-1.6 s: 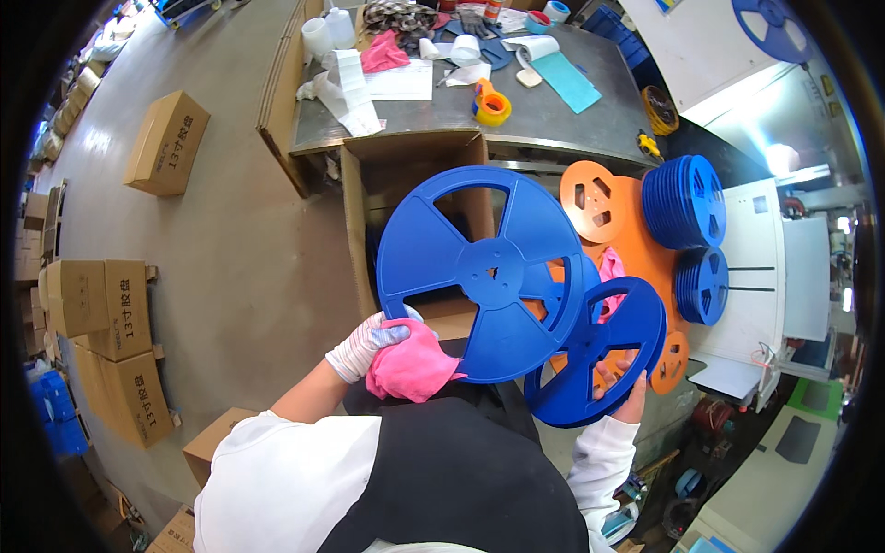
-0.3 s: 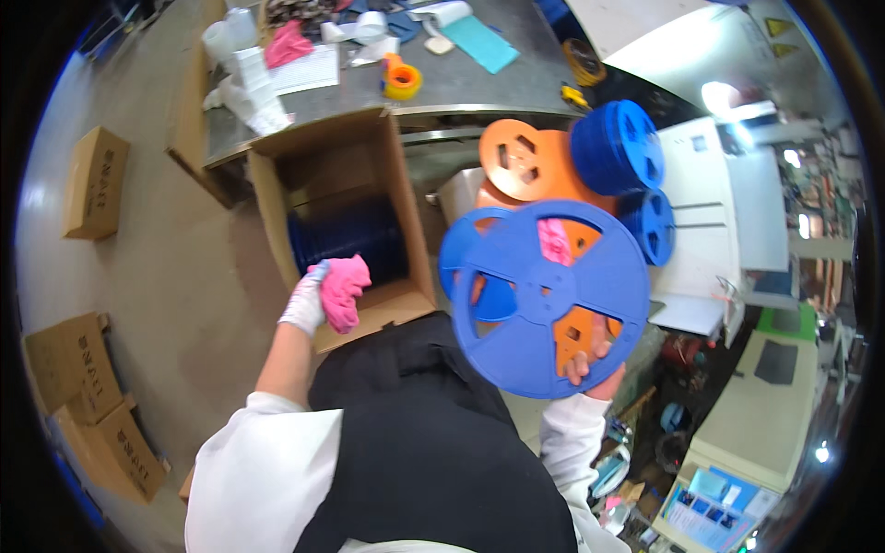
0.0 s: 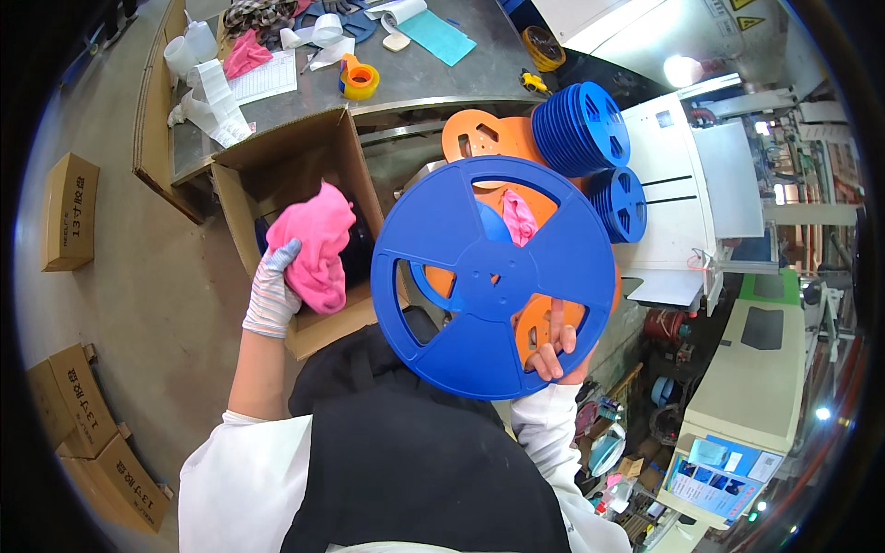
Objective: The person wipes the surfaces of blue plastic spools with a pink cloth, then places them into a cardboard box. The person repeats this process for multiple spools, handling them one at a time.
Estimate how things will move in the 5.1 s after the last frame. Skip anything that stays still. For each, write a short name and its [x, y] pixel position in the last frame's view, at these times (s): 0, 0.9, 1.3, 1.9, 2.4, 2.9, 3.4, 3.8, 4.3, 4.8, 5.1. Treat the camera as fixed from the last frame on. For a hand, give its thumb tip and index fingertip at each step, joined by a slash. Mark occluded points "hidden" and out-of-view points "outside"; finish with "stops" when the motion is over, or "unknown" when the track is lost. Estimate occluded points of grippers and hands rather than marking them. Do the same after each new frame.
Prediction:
pink cloth: [315, 246] [447, 358] [418, 291] [432, 312] [459, 235] [364, 212] [363, 344] [300, 365] [284, 364] [286, 354] [284, 342]
blue plastic spool: [495, 278] [465, 320] [459, 317] [458, 304] [450, 292] [465, 284] [425, 237] [363, 246] [310, 246] [284, 262] [282, 259]
left hand: [295, 241]/[303, 222] [422, 383]/[456, 371] [400, 329]/[428, 305] [441, 341]/[478, 317] [491, 282]/[528, 248] [347, 225]/[368, 193] [351, 310]/[360, 300] [294, 320]/[314, 326] [271, 324]/[289, 327] [269, 331]/[279, 334] [266, 319]/[276, 326]
right hand: [597, 332]/[571, 350] [558, 350]/[531, 372] [542, 356]/[525, 374] [536, 349]/[520, 372] [533, 335]/[511, 368] [566, 332]/[540, 358] [576, 290]/[520, 237] [545, 280]/[527, 264] [453, 258]/[437, 258] [367, 252]/[383, 244] [351, 244]/[365, 232]

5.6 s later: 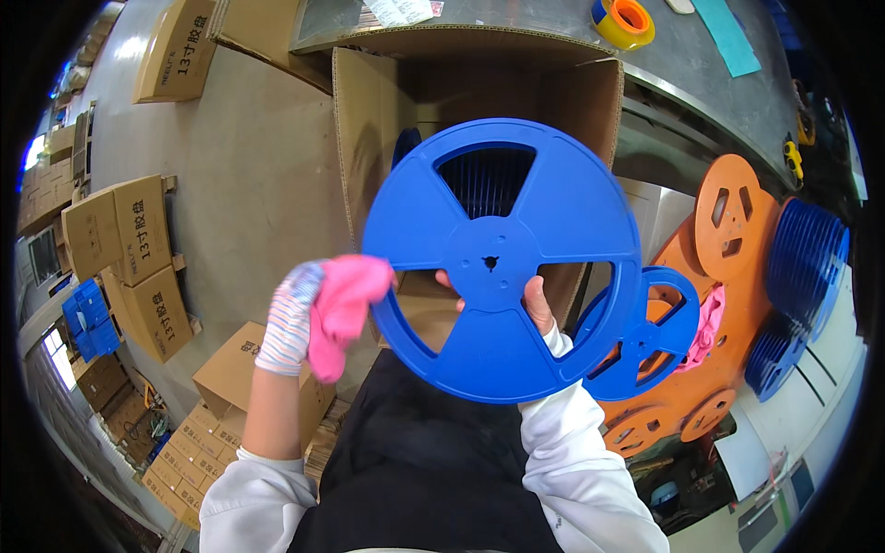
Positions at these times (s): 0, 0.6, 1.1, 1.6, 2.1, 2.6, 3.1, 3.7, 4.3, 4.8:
pink cloth: [343, 307] [465, 261] [430, 276] [381, 378] [390, 335] [458, 272] [392, 274] [426, 272] [456, 298] [426, 332]
blue plastic spool: [494, 261] [494, 277] [495, 275] [470, 261] [423, 204] hidden hidden hidden hidden hidden
row of blue spools: [484, 182] [484, 182] [484, 182] [484, 182] [496, 200] [472, 202] [466, 198] [472, 198] [473, 202] [499, 228]
left hand: [319, 270]/[330, 266] [467, 315]/[496, 278] [452, 323]/[468, 288] [368, 321]/[378, 299] [392, 301]/[395, 289] [456, 261]/[444, 235] [434, 234]/[417, 211] [433, 229]/[423, 235] [460, 280]/[450, 260] [425, 307]/[422, 295]
right hand: [539, 271]/[470, 249] [539, 283]/[490, 253] [537, 274]/[479, 253] [533, 262]/[458, 246] [504, 235]/[532, 214] [472, 291]/[475, 273] [483, 221]/[506, 193] [497, 220]/[516, 209] [496, 249]/[511, 215] [521, 346]/[551, 321]

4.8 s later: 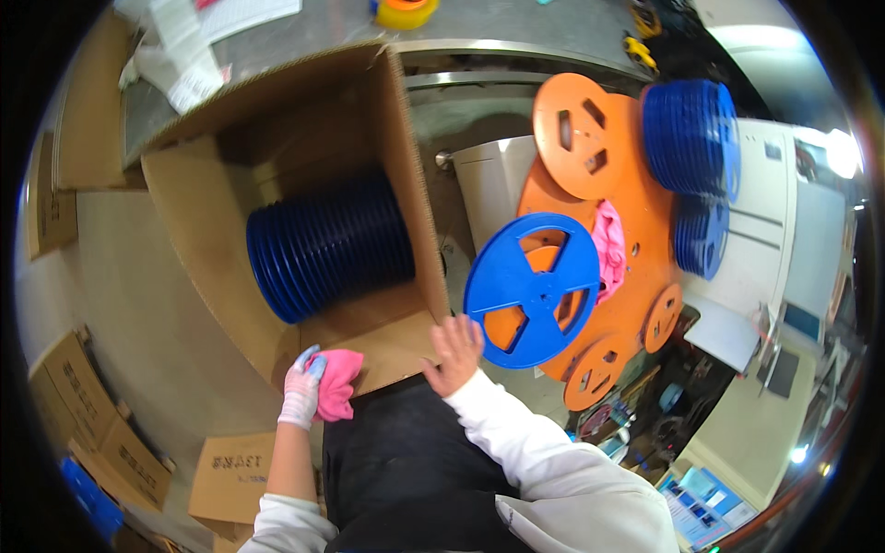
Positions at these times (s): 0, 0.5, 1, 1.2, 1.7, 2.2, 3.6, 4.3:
pink cloth: [336, 382] [302, 389] [341, 378] [378, 425] [438, 481] [473, 445] [622, 483] [738, 412]
blue plastic spool: [535, 292] [554, 359] [494, 545] outside outside [442, 526] hidden hidden
left hand: [322, 359]/[317, 348] [307, 360]/[304, 342] [379, 358]/[370, 363] [418, 414]/[411, 411] [456, 477]/[450, 474] [490, 437]/[478, 441] [633, 500]/[646, 484] outside
right hand: [424, 356]/[435, 321] [473, 408]/[491, 388] [472, 543]/[468, 535] outside outside/[429, 549] [427, 509]/[433, 510] [614, 474]/[622, 462] [739, 416]/[741, 410]

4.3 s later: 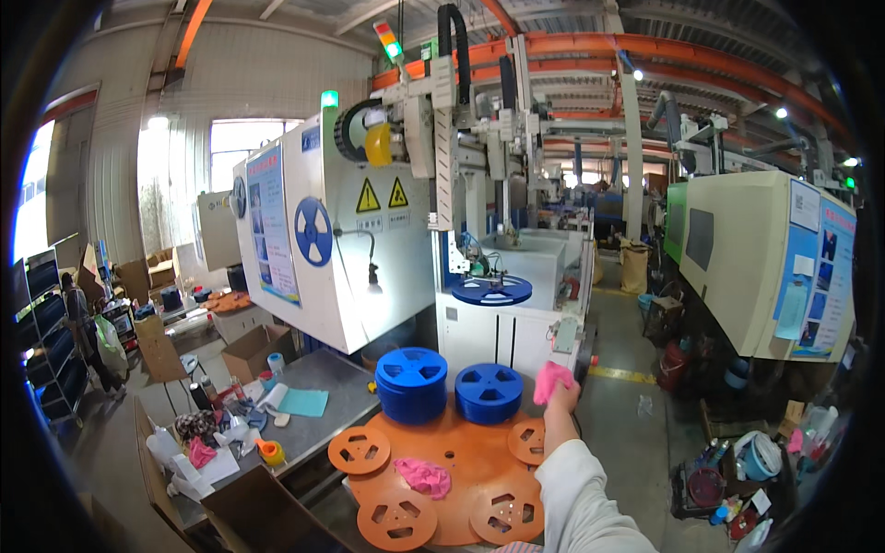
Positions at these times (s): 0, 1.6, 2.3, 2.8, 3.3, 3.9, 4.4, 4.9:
pink cloth: [552, 382] [330, 508] [333, 509] [330, 505] [331, 547] [334, 517] [394, 502] [359, 490]
stack of blue spools: [412, 373] [408, 375] [412, 375] [405, 411] [422, 482] [442, 506] [418, 507] [421, 516]
blue plastic spool: hidden hidden hidden hidden [407, 473] [424, 498] [396, 499] [391, 505]
left hand: outside [332, 509]/[330, 509] [335, 508]/[336, 511] [331, 507]/[331, 504] [332, 549]/[315, 537] [336, 525]/[333, 510] [385, 522]/[388, 495] [377, 509]/[382, 491]
right hand: [552, 380]/[557, 375] [378, 388]/[393, 390] [386, 403]/[393, 405] [397, 434]/[399, 433] [471, 455]/[459, 459] [504, 494]/[488, 498] [453, 506]/[443, 506] [441, 515]/[442, 516]

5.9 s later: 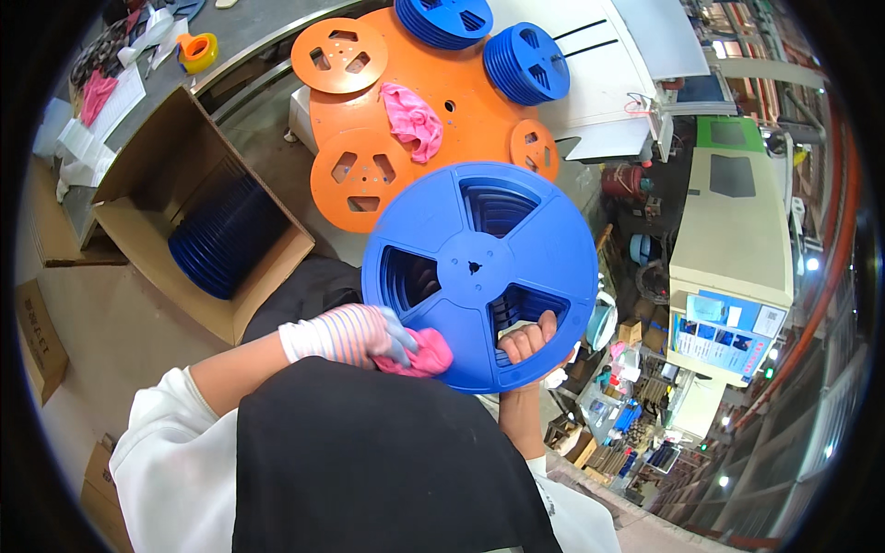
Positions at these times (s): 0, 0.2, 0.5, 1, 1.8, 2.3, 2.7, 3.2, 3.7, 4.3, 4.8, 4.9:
pink cloth: [419, 354] [329, 272] [355, 305] [300, 265] [295, 240] [251, 306] [236, 316] [253, 307] [264, 333] [259, 338] [228, 330] [222, 308]
stack of blue spools: [478, 272] [488, 276] [486, 253] [459, 257] [447, 254] [461, 256] [459, 253] [432, 248] [424, 245] stops
blue plastic spool: [474, 268] [488, 271] [486, 242] [460, 253] [440, 225] [310, 154] [292, 164] [281, 173] [282, 202] [288, 206] [231, 217] [206, 219]
left hand: [375, 365]/[400, 360] [313, 292]/[333, 263] [352, 305]/[387, 262] [325, 309]/[345, 298] [316, 276]/[334, 262] [225, 268]/[249, 254] [207, 278]/[235, 263] [225, 272]/[247, 256] [237, 302]/[256, 288] [233, 308]/[256, 292] [201, 304]/[212, 295] [196, 288]/[201, 282]
right hand: [579, 348]/[552, 341] [585, 350]/[561, 345] [596, 323]/[569, 321] [581, 329]/[552, 322] [573, 295]/[542, 284] [544, 282]/[521, 264] [539, 284]/[518, 261] [521, 272]/[499, 251] [509, 264]/[486, 244] [508, 271]/[486, 250] [512, 273]/[491, 251] [514, 273]/[494, 251]

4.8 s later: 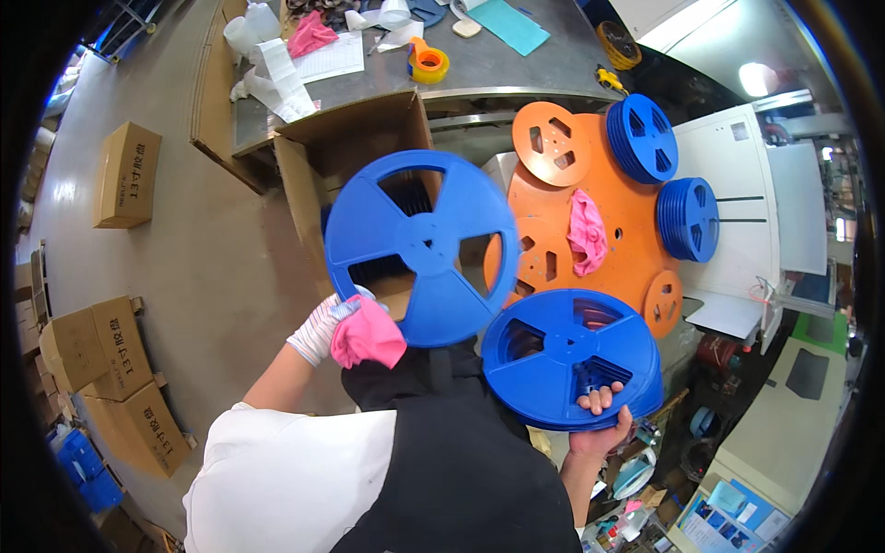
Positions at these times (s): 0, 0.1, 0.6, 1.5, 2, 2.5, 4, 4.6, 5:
pink cloth: [368, 333] [366, 309] [422, 242] [416, 254] [486, 252] [588, 320] [440, 361] [405, 357] [384, 325]
stack of blue spools: [573, 354] [572, 354] [579, 359] [607, 351] [591, 363] [597, 371] [600, 388] [590, 374] [575, 366]
blue plastic spool: [425, 245] [392, 228] [394, 184] hidden hidden hidden hidden hidden hidden
blue plastic spool: hidden hidden hidden [608, 346] [590, 360] [598, 364] [553, 278] [507, 261] [427, 229]
left hand: [357, 298]/[369, 296] [352, 278]/[357, 276] [402, 226]/[399, 224] [393, 232]/[419, 240] [477, 256]/[485, 231] [564, 352]/[597, 335] [447, 311]/[462, 309] [402, 302]/[421, 303] [367, 275]/[379, 272]
right hand: [625, 407]/[619, 383] [627, 407]/[620, 384] [627, 415]/[622, 392] [659, 438]/[649, 424] [648, 462]/[634, 449] [642, 470]/[623, 452] [636, 411]/[627, 387] [631, 402]/[622, 381] [626, 404]/[615, 385]

